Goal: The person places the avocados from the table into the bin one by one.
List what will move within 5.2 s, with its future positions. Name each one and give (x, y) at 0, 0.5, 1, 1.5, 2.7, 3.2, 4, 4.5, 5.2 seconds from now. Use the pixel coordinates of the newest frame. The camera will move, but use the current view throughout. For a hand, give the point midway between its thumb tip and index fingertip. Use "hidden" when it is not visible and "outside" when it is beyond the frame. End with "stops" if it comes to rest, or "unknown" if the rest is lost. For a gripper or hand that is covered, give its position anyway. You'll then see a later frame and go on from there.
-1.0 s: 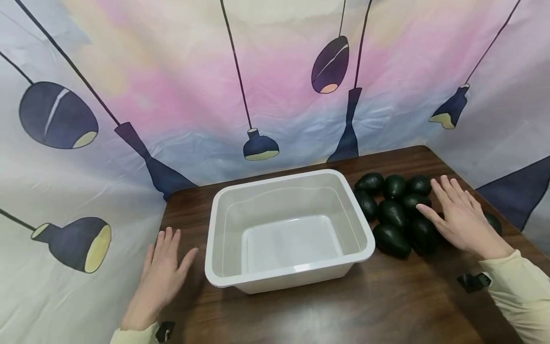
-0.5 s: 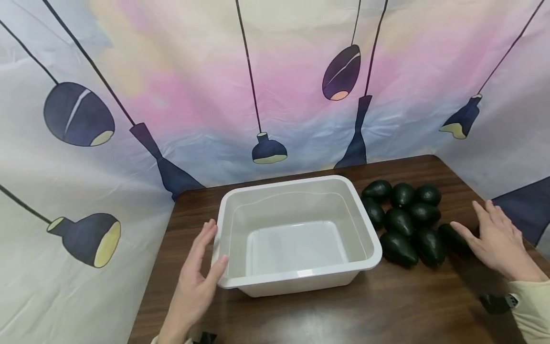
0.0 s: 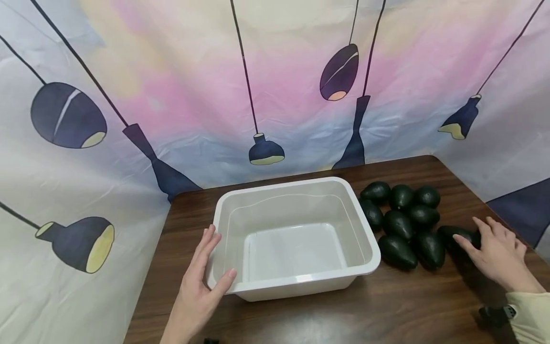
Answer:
dark green avocado: (459, 241) (459, 241) (459, 241) (453, 241) (456, 221) (437, 209) (401, 207) (368, 218) (343, 233)
right hand: (464, 224) (464, 227) (452, 232) (447, 230) (452, 212) (435, 204) (401, 211) (369, 223) (338, 234)

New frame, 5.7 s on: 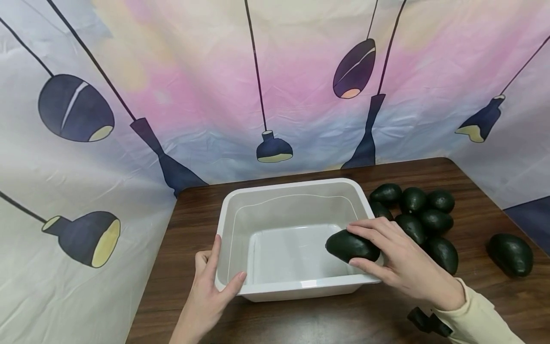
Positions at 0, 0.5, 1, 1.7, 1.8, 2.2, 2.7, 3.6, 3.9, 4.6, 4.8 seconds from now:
dark green avocado: (353, 247) (351, 251) (330, 246) stops
dark green avocado: (407, 258) (407, 258) (407, 258) (407, 258) (407, 258) (407, 258) (407, 258) (405, 257) (405, 255) (412, 236) (409, 230)
right hand: (344, 247) (341, 250) (344, 246) (382, 225) (391, 220) (402, 222) (396, 240) (389, 253) (390, 252) (397, 230) (397, 224)

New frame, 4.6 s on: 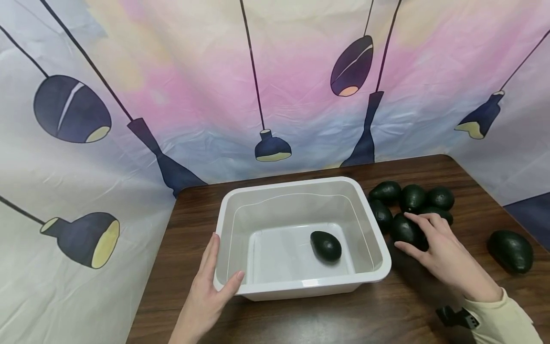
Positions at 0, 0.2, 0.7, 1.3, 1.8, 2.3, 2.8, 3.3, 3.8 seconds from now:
dark green avocado: (410, 234) (407, 228) (399, 216) (383, 220) (374, 223) (364, 230) (359, 237) (357, 242) (342, 257)
right hand: (395, 228) (396, 222) (391, 215) (375, 220) (369, 223) (357, 229) (351, 236) (347, 243) (350, 237)

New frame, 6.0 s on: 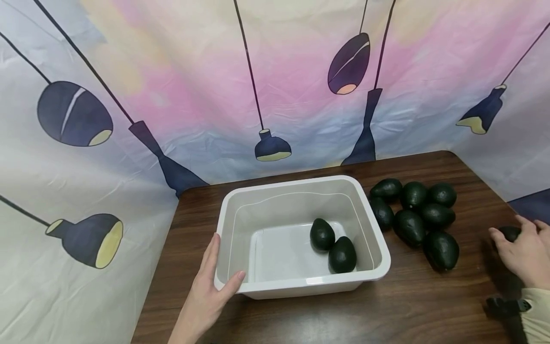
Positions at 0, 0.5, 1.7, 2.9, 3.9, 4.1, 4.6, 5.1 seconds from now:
dark green avocado: (512, 244) (512, 244) (502, 237) (451, 208) (409, 211) (396, 210) (387, 204) (375, 201)
right hand: (511, 222) (511, 230) (499, 223) (442, 200) (397, 207) (387, 207) (377, 204) (364, 200)

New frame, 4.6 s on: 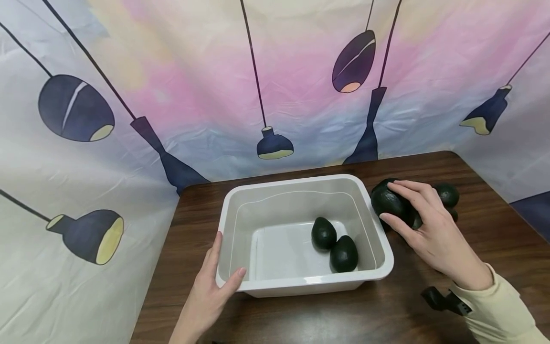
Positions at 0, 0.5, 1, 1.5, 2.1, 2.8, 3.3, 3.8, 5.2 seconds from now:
dark green avocado: (393, 204) (380, 201) (366, 199) (355, 199) (337, 227) stops
right hand: (381, 204) (368, 199) (353, 198) (342, 198) (342, 196) (390, 189) (444, 193) (438, 210) (424, 234)

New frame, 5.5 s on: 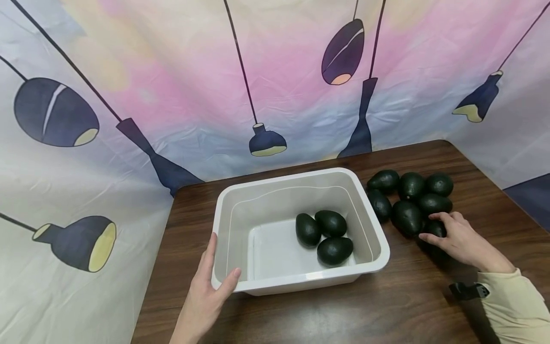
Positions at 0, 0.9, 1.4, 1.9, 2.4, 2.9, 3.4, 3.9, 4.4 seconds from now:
dark green avocado: (437, 236) (441, 223) (440, 216) (431, 206) (418, 200) (409, 197) (389, 195) (369, 203) (351, 210)
right hand: (420, 225) (427, 213) (427, 206) (418, 199) (404, 194) (391, 190) (373, 190) (352, 199) (334, 209)

